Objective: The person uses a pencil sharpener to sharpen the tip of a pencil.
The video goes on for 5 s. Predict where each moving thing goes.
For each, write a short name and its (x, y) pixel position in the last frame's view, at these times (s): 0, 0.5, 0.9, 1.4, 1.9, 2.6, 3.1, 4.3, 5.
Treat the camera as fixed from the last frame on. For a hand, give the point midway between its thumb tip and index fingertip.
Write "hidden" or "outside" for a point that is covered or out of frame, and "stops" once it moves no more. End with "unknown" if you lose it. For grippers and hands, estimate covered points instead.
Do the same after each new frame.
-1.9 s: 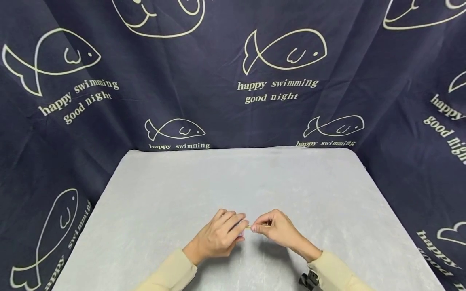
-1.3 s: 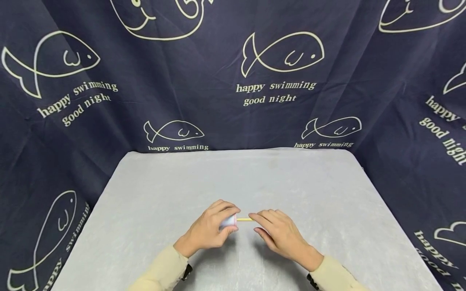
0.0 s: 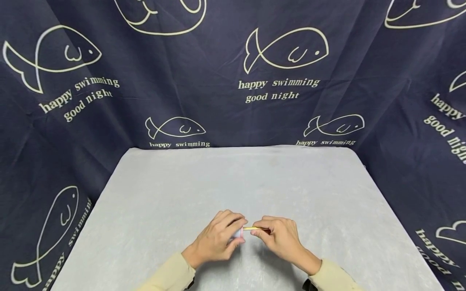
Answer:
pink and blue pencil sharpener: (236, 232) (236, 233) (236, 230) (232, 220) (229, 220) (232, 226) (239, 235) (229, 220) (239, 231)
yellow pencil: (256, 229) (256, 229) (256, 227) (253, 219) (253, 223) (255, 228) (258, 232) (253, 225) (259, 227)
left hand: (252, 232) (251, 233) (251, 228) (246, 220) (247, 221) (250, 226) (254, 235) (246, 223) (253, 231)

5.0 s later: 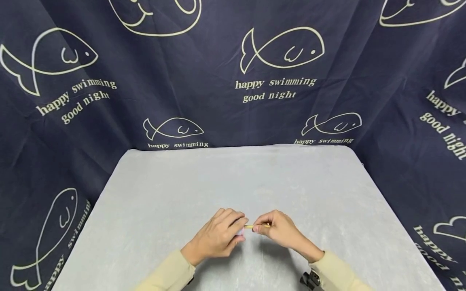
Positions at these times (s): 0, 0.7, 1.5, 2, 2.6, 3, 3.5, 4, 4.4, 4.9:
pink and blue pencil sharpener: (237, 230) (228, 217) (236, 231) (231, 227) (226, 218) (232, 227) (227, 216) (227, 215) (234, 227) (230, 220)
yellow pencil: (257, 226) (252, 221) (255, 227) (251, 222) (246, 220) (251, 223) (247, 213) (249, 217) (254, 224) (251, 219)
left hand: (251, 230) (245, 220) (251, 231) (244, 225) (242, 220) (248, 225) (242, 214) (243, 216) (251, 226) (245, 218)
right hand: (256, 230) (260, 220) (254, 230) (253, 224) (251, 218) (250, 226) (249, 216) (253, 215) (254, 229) (254, 221)

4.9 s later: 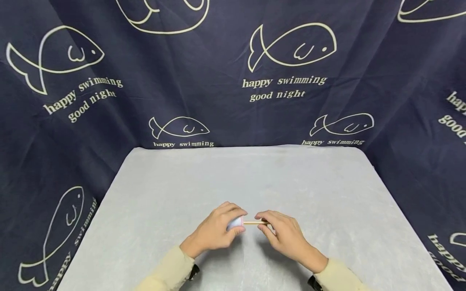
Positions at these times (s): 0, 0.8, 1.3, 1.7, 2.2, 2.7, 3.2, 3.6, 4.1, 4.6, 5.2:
pink and blue pencil sharpener: (235, 223) (236, 224) (245, 244) (244, 230) (235, 225) (245, 238) (241, 229) (237, 225) (239, 227) (248, 241) (238, 217)
yellow pencil: (256, 222) (259, 227) (265, 239) (264, 226) (258, 228) (263, 235) (262, 228) (261, 227) (260, 230) (267, 238) (262, 219)
left hand: (251, 222) (255, 224) (261, 242) (259, 228) (254, 224) (260, 238) (257, 229) (254, 223) (255, 230) (262, 242) (255, 217)
right hand: (260, 225) (261, 227) (264, 242) (263, 229) (264, 227) (262, 239) (264, 230) (266, 227) (261, 231) (267, 242) (266, 220)

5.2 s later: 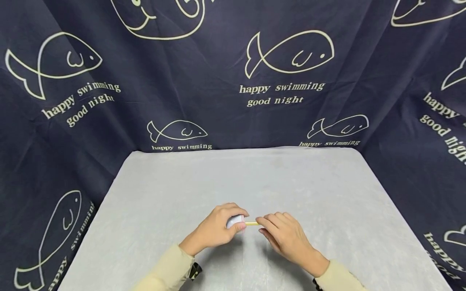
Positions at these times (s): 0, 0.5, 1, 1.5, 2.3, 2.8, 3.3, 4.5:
pink and blue pencil sharpener: (235, 221) (238, 226) (243, 240) (239, 230) (240, 232) (232, 222) (229, 211) (227, 219)
yellow pencil: (258, 224) (259, 226) (263, 238) (259, 226) (261, 229) (267, 222) (268, 206) (281, 226)
left hand: (252, 222) (255, 227) (257, 244) (254, 229) (256, 232) (247, 226) (238, 216) (236, 219)
right hand: (262, 225) (259, 229) (261, 244) (259, 229) (261, 233) (271, 226) (277, 212) (285, 228)

